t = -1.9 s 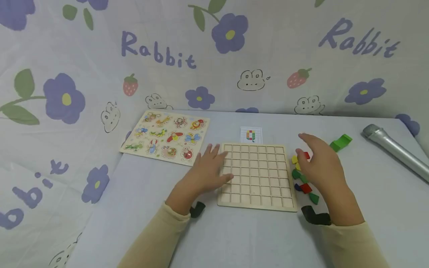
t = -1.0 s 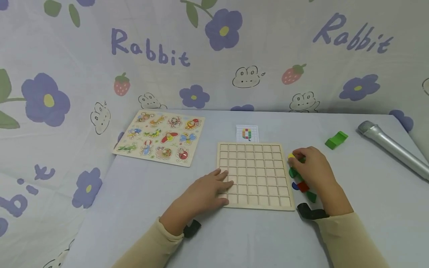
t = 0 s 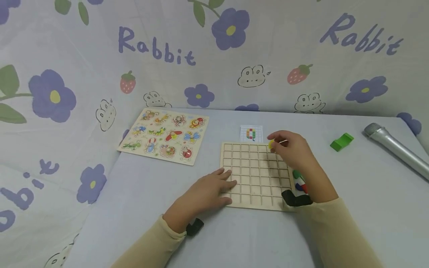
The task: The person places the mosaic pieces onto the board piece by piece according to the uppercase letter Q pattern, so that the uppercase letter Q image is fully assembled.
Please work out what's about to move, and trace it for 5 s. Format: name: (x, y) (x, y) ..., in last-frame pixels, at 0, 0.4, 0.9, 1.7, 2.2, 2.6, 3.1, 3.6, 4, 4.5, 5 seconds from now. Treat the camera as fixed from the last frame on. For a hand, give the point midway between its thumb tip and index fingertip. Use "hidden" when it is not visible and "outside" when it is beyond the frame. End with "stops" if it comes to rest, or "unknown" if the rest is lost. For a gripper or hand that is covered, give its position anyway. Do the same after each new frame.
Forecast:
yellow quarter-circle tile: (271, 144) (244, 154) stops
red square tile: (307, 154) (307, 154) (307, 154) (307, 154) (306, 153) (307, 153) (302, 146) (256, 150) (254, 155) stops
right hand: (268, 141) (245, 150) (245, 151) (295, 125) (301, 151) (302, 152) (297, 145) (256, 147) (255, 151) (255, 152) (265, 140)

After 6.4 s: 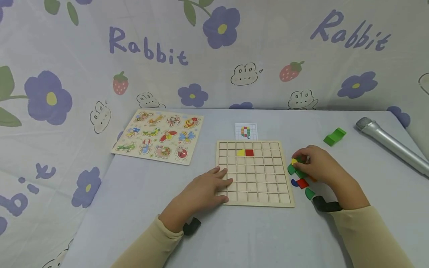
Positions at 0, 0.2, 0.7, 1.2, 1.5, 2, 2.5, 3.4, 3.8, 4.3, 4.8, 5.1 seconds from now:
yellow quarter-circle tile: (294, 162) (293, 161) (286, 155) (258, 149) (258, 151) stops
green square tile: (301, 159) (301, 159) (301, 159) (301, 159) (301, 159) (301, 159) (301, 159) (300, 160) (300, 160) (279, 155) (258, 159) (258, 161)
right hand: (289, 160) (288, 160) (282, 151) (257, 145) (256, 147) (255, 149) (268, 135) (298, 157) (297, 159) (279, 152) (259, 155) (260, 157)

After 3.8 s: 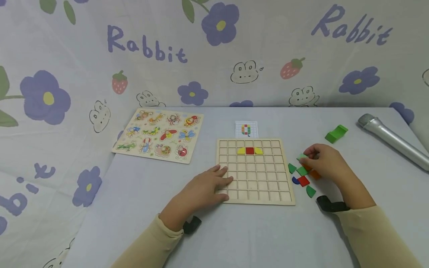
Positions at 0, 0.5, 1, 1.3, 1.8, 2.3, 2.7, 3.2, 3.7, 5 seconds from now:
green square tile: (302, 158) (280, 153) (259, 157) stops
green square tile: (302, 170) (302, 170) (302, 170) (302, 170) (302, 170) (302, 170) (301, 171) (298, 165) (261, 163) (260, 167)
right hand: (298, 157) (280, 150) (260, 153) (260, 155) (267, 147) (298, 157) (297, 168) (295, 161) (262, 157) (301, 147)

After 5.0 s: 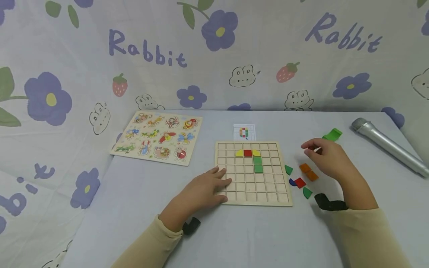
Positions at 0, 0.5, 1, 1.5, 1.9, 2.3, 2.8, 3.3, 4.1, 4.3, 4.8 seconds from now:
orange square tile: (305, 167) (304, 167) (291, 153) (241, 155) (239, 160) stops
orange square tile: (312, 176) (312, 176) (312, 176) (312, 176) (312, 176) (312, 176) (312, 176) (312, 175) (267, 156) (242, 161) (240, 168)
right hand: (297, 149) (301, 167) (289, 151) (244, 151) (242, 155) (241, 156) (282, 150) (306, 171) (266, 153) (246, 158) (241, 163)

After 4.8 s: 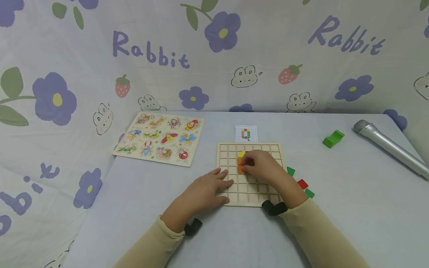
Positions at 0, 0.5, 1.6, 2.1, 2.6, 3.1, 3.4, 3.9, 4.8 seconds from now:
green quarter-circle tile: (291, 170) hidden (290, 171) (272, 166) (243, 178) stops
red square tile: (303, 184) (303, 184) (303, 184) (303, 184) (303, 184) (303, 184) (303, 184) (301, 184) (285, 166)
right hand: (243, 165) (247, 161) (287, 169) (271, 164) (245, 172) (244, 175) (252, 166) (298, 179) (285, 165)

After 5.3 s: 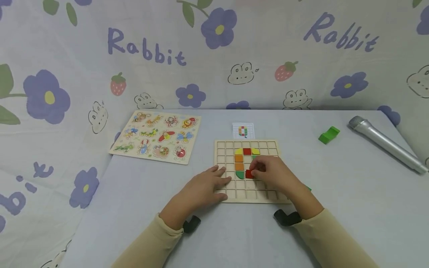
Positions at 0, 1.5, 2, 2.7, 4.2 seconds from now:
green quarter-circle tile: hidden (305, 189) (299, 174) (259, 176) (259, 175)
right hand: (251, 169) (302, 187) (295, 173) (259, 170) (289, 178)

